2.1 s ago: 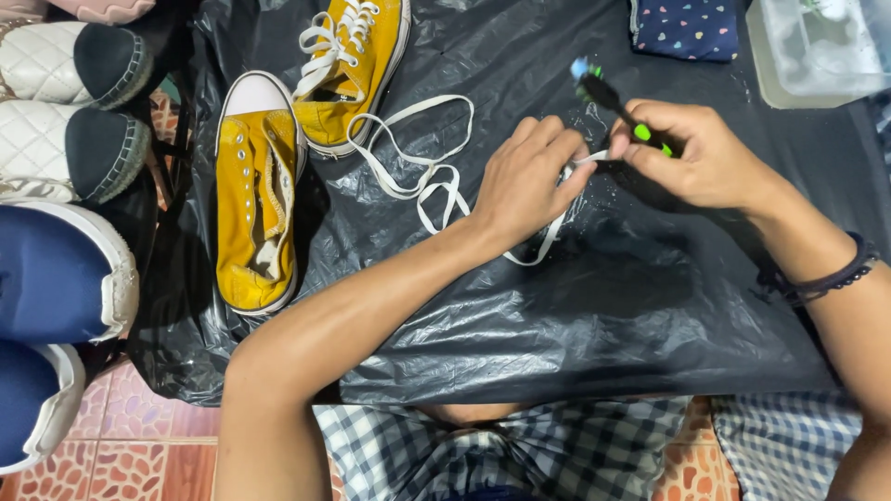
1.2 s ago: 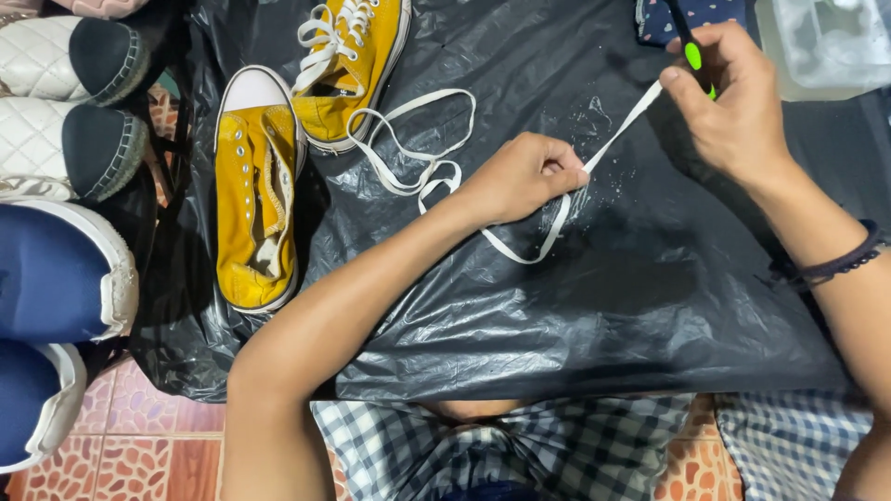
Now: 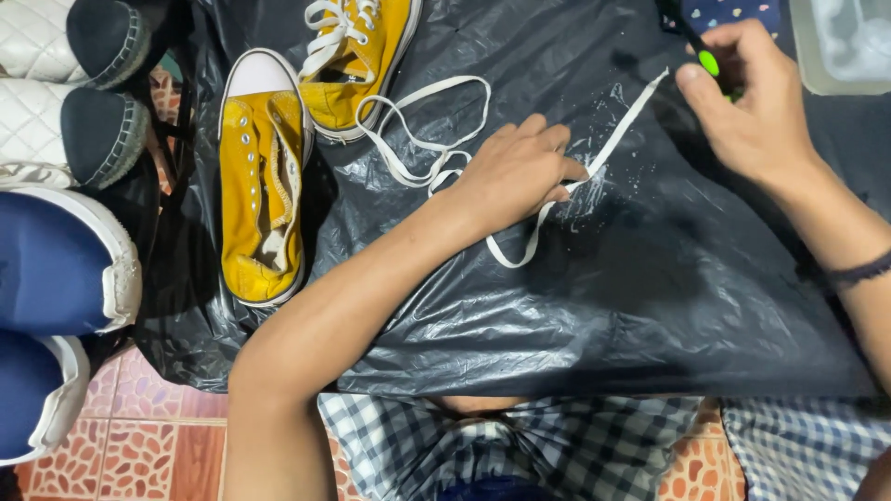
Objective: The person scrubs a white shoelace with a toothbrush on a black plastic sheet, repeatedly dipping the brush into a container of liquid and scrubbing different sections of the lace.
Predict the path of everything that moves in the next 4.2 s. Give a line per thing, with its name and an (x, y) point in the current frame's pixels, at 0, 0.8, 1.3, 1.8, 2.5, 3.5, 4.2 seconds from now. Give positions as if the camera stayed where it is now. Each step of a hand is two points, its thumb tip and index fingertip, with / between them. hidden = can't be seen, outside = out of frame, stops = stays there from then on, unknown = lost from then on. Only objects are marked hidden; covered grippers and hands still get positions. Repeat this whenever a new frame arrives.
black and green toothbrush: (700, 50) (630, 184) (637, 183) (625, 204) (637, 177) (630, 175) (645, 153)
loose white shoelace: (500, 256) (495, 253) (505, 240) (502, 243) (503, 242) (504, 242) (507, 218)
left hand: (561, 198)/(582, 170) (526, 243)/(578, 172) (568, 229)/(596, 139) (559, 249)/(591, 131) (559, 257)/(595, 132) (561, 256)/(597, 131) (576, 238)/(603, 110)
right hand: (686, 70)/(702, 47) (660, 181)/(685, 194) (668, 181)/(656, 180) (671, 209)/(625, 200) (678, 184)/(646, 170) (664, 190)/(634, 178) (670, 166)/(650, 151)

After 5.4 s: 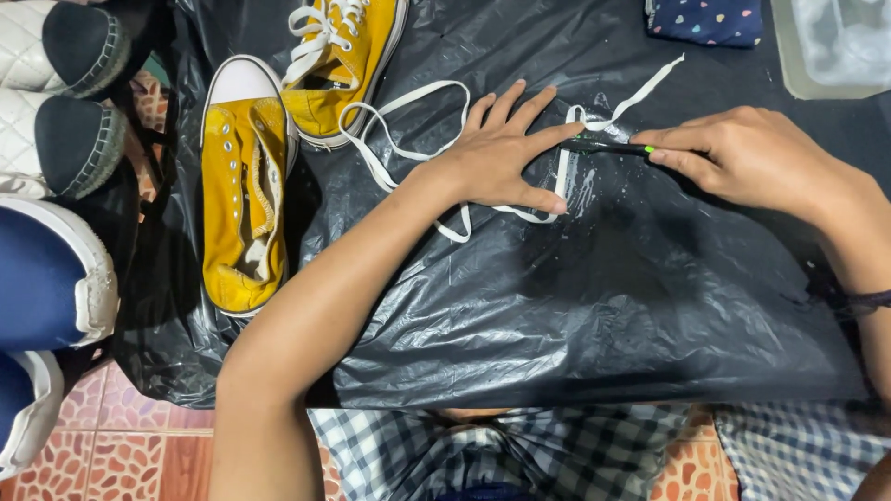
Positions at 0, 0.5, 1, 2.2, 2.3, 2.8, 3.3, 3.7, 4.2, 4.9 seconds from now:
black and green toothbrush: (635, 149) (634, 149) (625, 192) (623, 166) (623, 167) (633, 163) (625, 156) (613, 202) (623, 166) (638, 146)
loose white shoelace: (504, 210) (505, 217) (501, 220) (501, 223) (499, 221) (499, 225) (499, 226) (500, 227) stops
left hand: (564, 211)/(583, 126) (560, 231)/(574, 132) (553, 237)/(571, 128) (550, 242)/(571, 126) (550, 240)/(570, 125) (542, 241)/(564, 125) (544, 245)/(565, 125) (546, 245)/(568, 126) (556, 247)/(572, 123) (556, 250)/(574, 123)
right hand: (661, 160)/(639, 146) (656, 161)/(636, 144) (648, 204)/(631, 197) (632, 172)/(654, 174) (628, 180)/(655, 185) (644, 172)/(670, 174) (638, 163)/(659, 170) (626, 208)/(650, 218) (644, 173)/(666, 184) (656, 149)/(687, 170)

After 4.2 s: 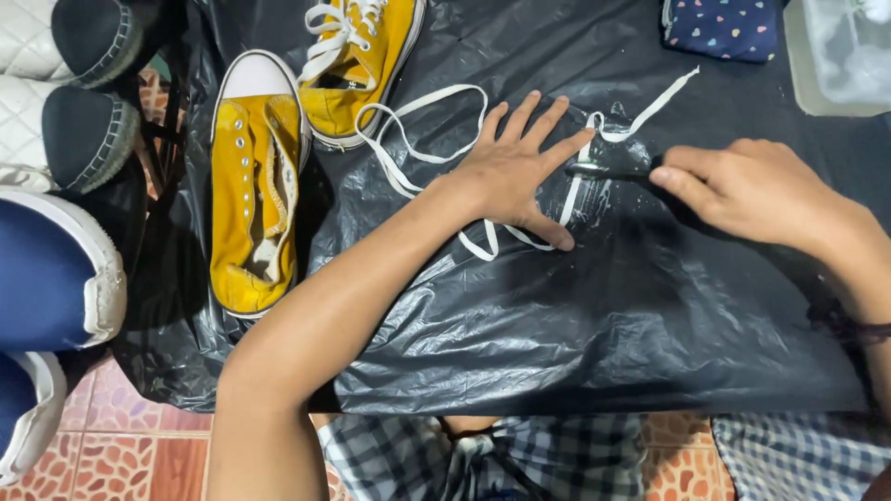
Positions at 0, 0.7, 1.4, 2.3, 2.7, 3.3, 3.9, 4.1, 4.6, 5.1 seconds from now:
black and green toothbrush: (640, 174) (654, 155) (639, 135) (714, 87) (725, 84) (735, 106) (683, 91) (670, 92) (660, 131) (641, 189)
loose white shoelace: (518, 234) (521, 237) (544, 246) (542, 261) (548, 251) (548, 253) (536, 256) (531, 254) (518, 246) (517, 241)
left hand: (574, 254)/(593, 129) (574, 256)/(595, 129) (597, 213)/(568, 169) (613, 219)/(623, 182) (606, 195)/(603, 161) (613, 166)/(620, 171) (588, 201)/(571, 212) (590, 214)/(626, 156) (567, 256)/(602, 166) (575, 247)/(598, 113)
right hand: (662, 181)/(683, 193) (674, 158)/(703, 179) (652, 148)/(643, 142) (687, 111)/(694, 100) (690, 109)/(708, 106) (681, 138)/(701, 132) (673, 96)/(688, 87) (676, 97)/(673, 92) (663, 142)/(668, 116) (647, 205)/(676, 205)

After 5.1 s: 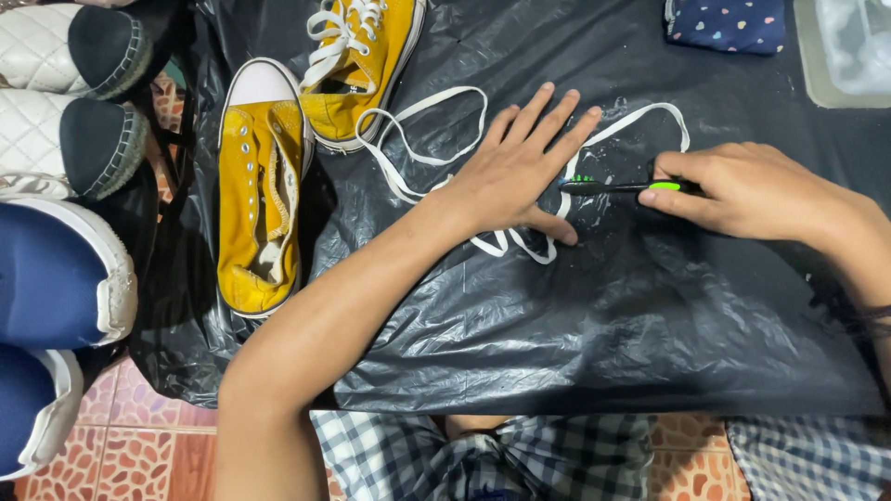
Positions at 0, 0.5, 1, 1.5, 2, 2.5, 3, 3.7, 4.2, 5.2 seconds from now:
black and green toothbrush: (643, 186) (656, 155) (644, 167) (628, 192) (633, 200) (635, 205) (624, 200) (628, 191) (630, 174) (622, 211)
left hand: (577, 246)/(597, 111) (578, 235)/(578, 128) (578, 239)/(587, 130) (572, 245)/(583, 123) stops
right hand: (649, 203)/(680, 202) (658, 164)/(685, 165) (665, 172)/(664, 170) (646, 194)/(633, 189) (651, 204)/(635, 196) (655, 207)/(640, 199) (642, 205)/(627, 197) (642, 195)/(631, 187) (645, 182)/(632, 172) (641, 213)/(631, 213)

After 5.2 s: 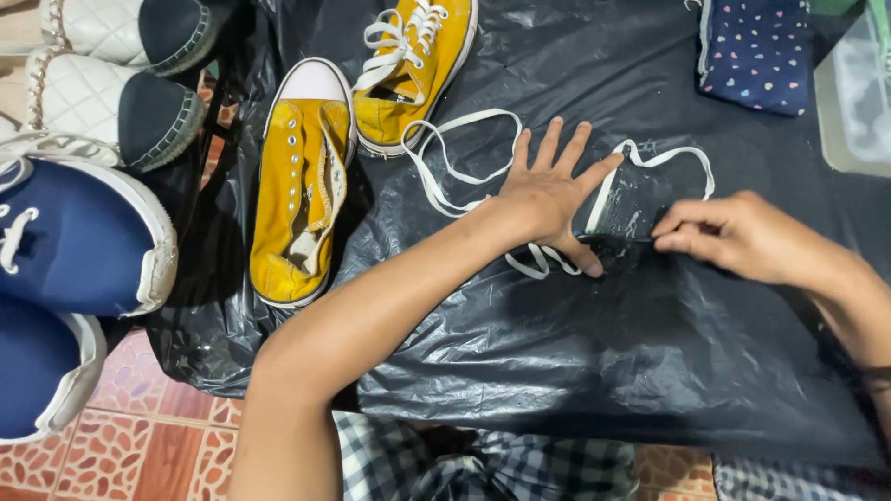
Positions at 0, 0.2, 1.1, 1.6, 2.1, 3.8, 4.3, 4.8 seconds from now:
black and green toothbrush: (649, 244) (665, 231) (656, 234) (661, 231) (650, 248) outside outside outside
left hand: (598, 283)/(620, 154) (596, 283)/(617, 154) (595, 283)/(617, 154) (597, 283)/(617, 153) (596, 283)/(617, 153) (616, 266)/(619, 147) (600, 198)/(608, 202) (613, 203)/(597, 217)
right hand: (668, 248)/(657, 247) (684, 243)/(670, 245) (674, 233)/(669, 235) (679, 227)/(683, 233) (672, 247)/(678, 251) outside unknown

